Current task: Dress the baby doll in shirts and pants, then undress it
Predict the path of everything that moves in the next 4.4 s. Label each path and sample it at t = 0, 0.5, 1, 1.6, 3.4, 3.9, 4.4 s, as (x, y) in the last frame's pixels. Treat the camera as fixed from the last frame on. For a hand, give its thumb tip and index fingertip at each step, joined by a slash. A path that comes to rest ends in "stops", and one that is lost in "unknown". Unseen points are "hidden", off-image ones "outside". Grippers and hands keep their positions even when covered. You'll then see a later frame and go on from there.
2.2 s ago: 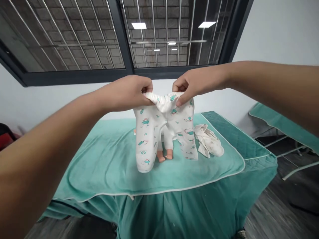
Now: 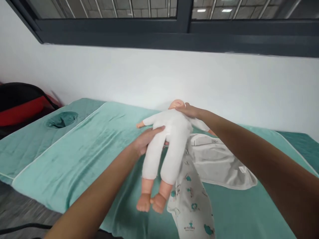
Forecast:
white patterned baby pants: (189, 196) (187, 186) (193, 203) hidden outside outside outside
baby doll: (169, 136) (151, 130) stops
white baby shirt: (219, 161) (219, 161) (213, 155) outside hidden hidden hidden
left hand: (166, 127)/(170, 132) (144, 130)/(143, 132) (197, 182)/(196, 178) unknown

